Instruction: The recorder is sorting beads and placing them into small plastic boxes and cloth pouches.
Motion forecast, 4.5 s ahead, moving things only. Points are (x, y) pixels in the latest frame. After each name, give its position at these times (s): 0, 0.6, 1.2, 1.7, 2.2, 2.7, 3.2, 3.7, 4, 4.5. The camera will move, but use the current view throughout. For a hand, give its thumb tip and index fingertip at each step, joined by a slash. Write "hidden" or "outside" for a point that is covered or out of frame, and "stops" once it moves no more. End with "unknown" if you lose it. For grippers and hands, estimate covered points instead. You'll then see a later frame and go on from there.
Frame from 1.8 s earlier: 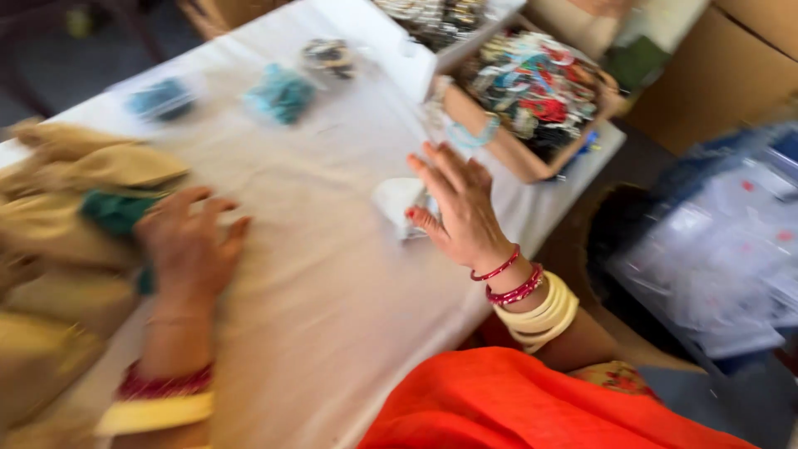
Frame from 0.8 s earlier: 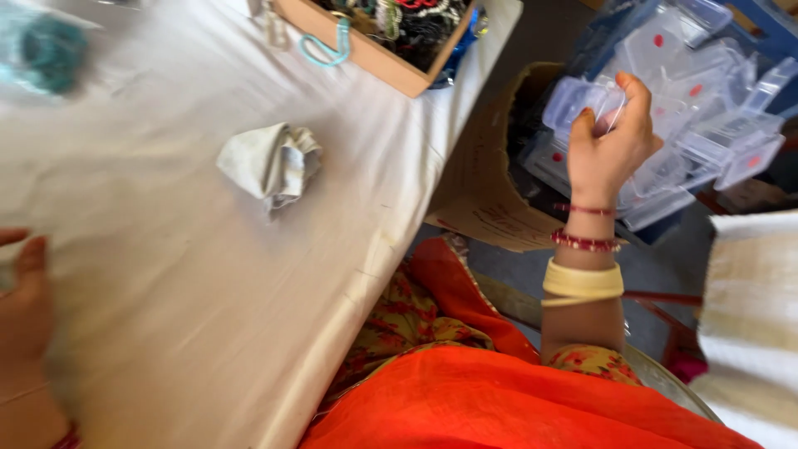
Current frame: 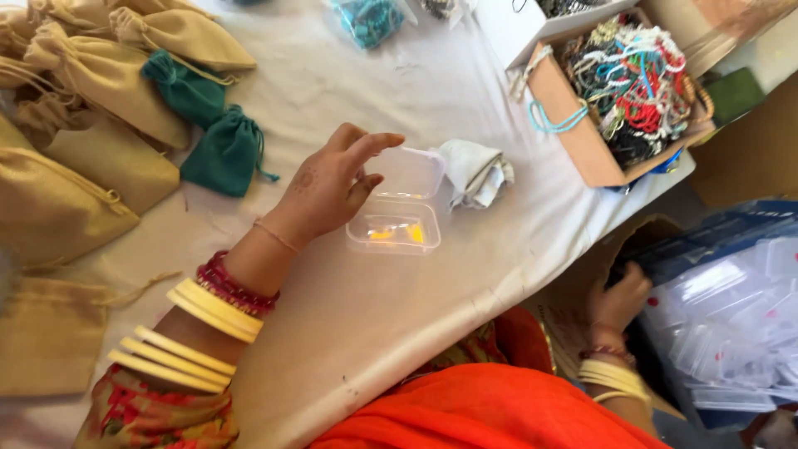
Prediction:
clear hinged plastic box: (397, 206) (387, 192) (385, 180) (368, 157) (350, 116) (343, 38) outside outside outside outside
white wiping cloth: (474, 172) (474, 172) (474, 172) (474, 172) (372, 169) (361, 104) (335, 59) outside (363, 59) (400, 22)
blue crate of clear plastic boxes: (723, 312) (711, 313) (707, 277) (664, 237) hidden hidden hidden hidden hidden hidden
left hand: (377, 179)/(397, 138) (362, 161)/(382, 123) (360, 150)/(390, 125) (343, 155)/(348, 120) (356, 167)/(327, 97) (383, 146)/(345, 45) outside (422, 49)/outside outside outside
right hand: (600, 266)/(623, 255) (540, 259)/(560, 236) (532, 292)/(529, 267) (525, 235)/(511, 180) (398, 176)/(368, 151) (387, 105)/(399, 73) (386, 44)/outside (362, 5)/outside (332, 77)/(325, 32) (342, 8)/outside

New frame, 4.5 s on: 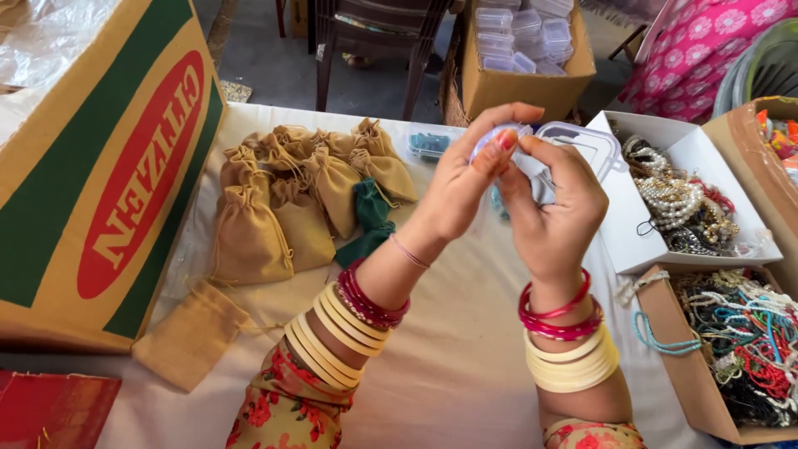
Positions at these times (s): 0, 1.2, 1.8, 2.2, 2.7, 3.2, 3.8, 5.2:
clear hinged plastic box: (549, 152) (489, 130) (473, 137) (495, 149) (530, 165) (514, 188) (567, 158) (474, 156)
white wiping cloth: (536, 178) (537, 155) (516, 171) (501, 196) (490, 186) (517, 184) (551, 180) (461, 210)
left hand: (503, 134)/(528, 117) (459, 97)/(485, 84) (453, 99)/(477, 89) (456, 106)/(490, 109) (474, 128)/(516, 132) (515, 170)/(507, 143) (534, 220)/(531, 115) (432, 124)/(492, 92)
right hand: (505, 158)/(525, 141) (524, 162)/(536, 140) (501, 180)/(509, 160) (504, 194)/(513, 171) (488, 189)/(494, 180) (453, 215)/(467, 193) (549, 182)/(562, 161) (474, 222)/(472, 207)

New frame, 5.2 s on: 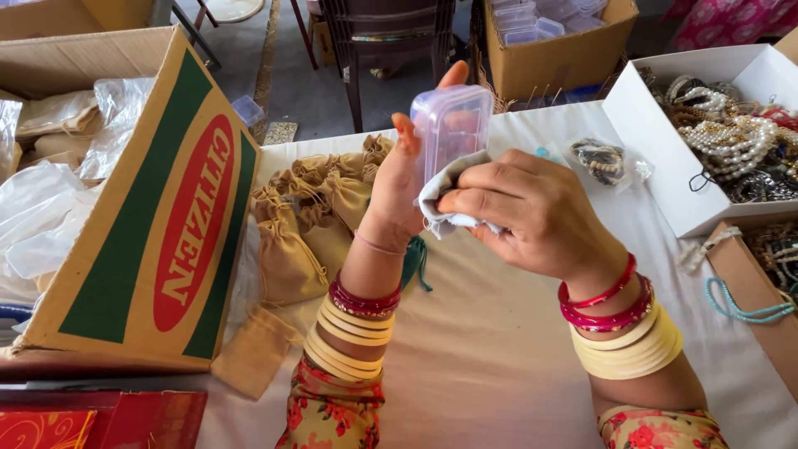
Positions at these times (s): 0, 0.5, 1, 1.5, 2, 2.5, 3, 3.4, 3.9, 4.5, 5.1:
clear hinged plastic box: (451, 143) (443, 141) (444, 131) (460, 216) (434, 122) (425, 101) (458, 137) (446, 125) (414, 125) (432, 154) (415, 115)
white wiping cloth: (451, 200) (448, 203) (435, 197) (493, 175) (487, 139) (459, 174) (488, 136) (442, 172) (453, 197) (495, 147) (453, 181)
left hand: (391, 125)/(463, 74) (402, 124)/(455, 78) (413, 117)/(457, 80) (461, 182)/(499, 178) (392, 100)/(427, 90) (404, 115)/(397, 43) (385, 100)/(487, 57) (391, 105)/(451, 69) (390, 98)/(426, 74) (433, 133)/(445, 121) (357, 110)/(399, 78)
right hand: (461, 210)/(449, 197) (469, 216)/(446, 199) (453, 204)/(435, 184) (492, 182)/(494, 153) (475, 160)/(483, 124) (446, 187)/(461, 159) (484, 151)/(482, 128) (463, 176)/(438, 163) (483, 210)/(448, 204) (498, 158)/(484, 137) (450, 184)/(450, 167)

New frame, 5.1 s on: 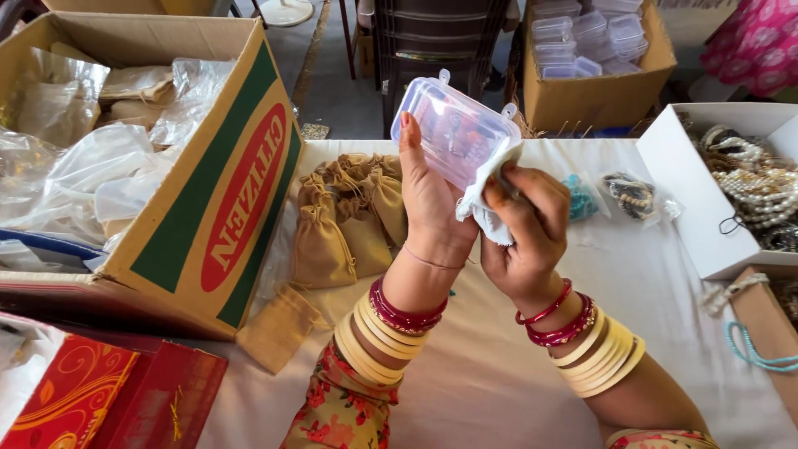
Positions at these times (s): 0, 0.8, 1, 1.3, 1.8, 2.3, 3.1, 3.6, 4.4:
clear hinged plastic box: (455, 132) (509, 161) (486, 138) (509, 176) (491, 164) (484, 160) (496, 153) (514, 187) (514, 147)
white wiping cloth: (489, 197) (539, 153) (489, 206) (573, 152) (518, 219) (466, 232) (530, 198) (563, 221) (472, 179)
left hand: (403, 120)/(444, 96) (459, 123)/(519, 85) (424, 109)/(500, 72) (474, 115)/(542, 103) (458, 115)/(519, 95) (441, 106)/(515, 102) (524, 148)/(492, 98) (514, 149)/(508, 111) (450, 106)/(495, 88)
right hand: (484, 200)/(488, 183) (523, 168)/(539, 138) (498, 213)/(492, 199) (558, 163)/(558, 146) (514, 223)/(507, 207) (484, 242)/(458, 227) (522, 173)/(532, 153) (559, 199)/(573, 189) (486, 203)/(468, 186)

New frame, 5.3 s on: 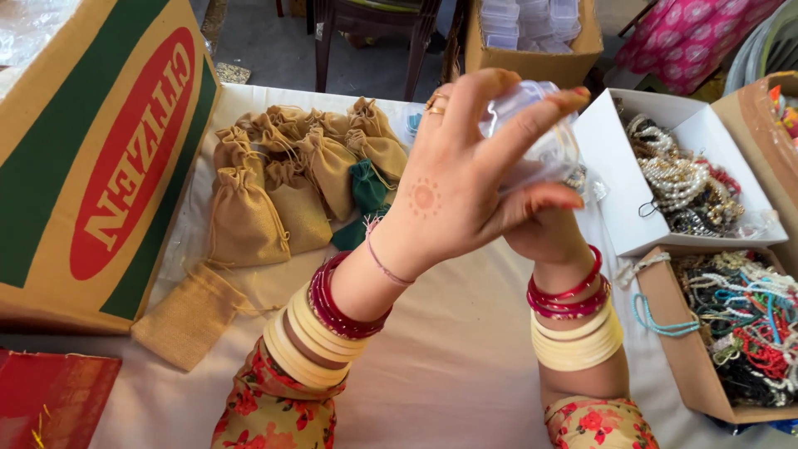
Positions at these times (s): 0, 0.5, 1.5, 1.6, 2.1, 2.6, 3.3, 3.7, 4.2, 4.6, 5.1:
clear hinged plastic box: (530, 135) (529, 200) (446, 105) (439, 112) (474, 164) (441, 93) (452, 123) (495, 160) (409, 96) (454, 202) (433, 121)
white wiping cloth: (539, 160) (510, 161) (455, 164) (471, 161) (476, 192) (481, 223) (449, 191) (544, 131) (455, 211) (528, 166) (478, 169)
left hand: (580, 205)/(570, 94) (521, 248)/(564, 156) (406, 79)/(428, 38) (415, 83)/(430, 45) (520, 150)/(498, 95) (399, 68)/(405, 27) (401, 66)/(470, 50) (513, 165)/(521, 106) (380, 72)/(398, 24) (483, 150)/(494, 139) (404, 104)/(389, 79)
right hand: (486, 200)/(497, 131) (516, 235)/(517, 158) (482, 188)/(453, 150) (490, 176)/(462, 145) (504, 141)/(504, 118) (491, 225)/(478, 204) (449, 197)/(438, 189) (532, 139)/(538, 115) (469, 205)/(453, 186) (525, 168)/(523, 135) (476, 196)/(514, 144)

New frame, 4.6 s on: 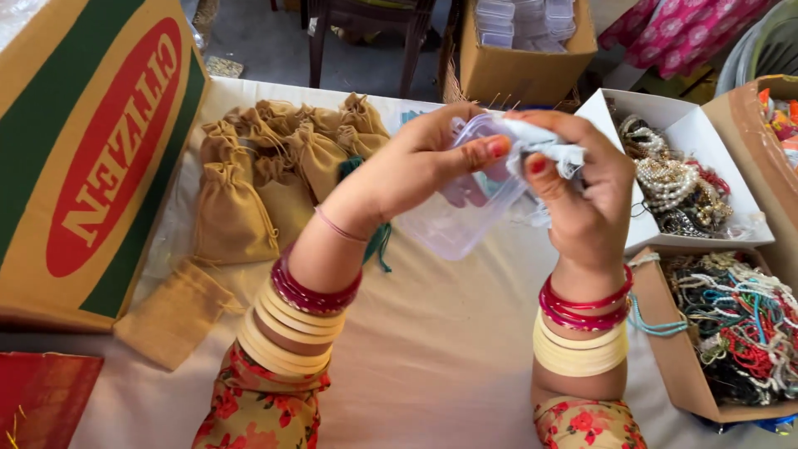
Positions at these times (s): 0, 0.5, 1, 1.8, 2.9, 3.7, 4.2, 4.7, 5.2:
clear hinged plastic box: (464, 193) (448, 109) (501, 206) (501, 131) (468, 168) (503, 216) (546, 205) (496, 208) (462, 166)
white wiping cloth: (542, 160) (492, 160) (561, 155) (573, 162) (470, 217) hidden hidden hidden (422, 248)
left hand: (497, 142)/(507, 131) (420, 90)/(404, 63) (542, 198)/(526, 171) (488, 111)/(462, 64) (426, 71)/(510, 73) (507, 155)/(542, 112) (530, 128)/(559, 101) (502, 139)/(528, 108) (465, 102)/(528, 93)
right hand: (540, 161)/(538, 128) (489, 188)/(530, 137) (555, 179)/(569, 150) (531, 194)/(547, 157) (476, 209)/(470, 179) (466, 206)/(466, 184) (518, 147)/(535, 129) (463, 210)/(462, 181) (443, 255)/(439, 226)

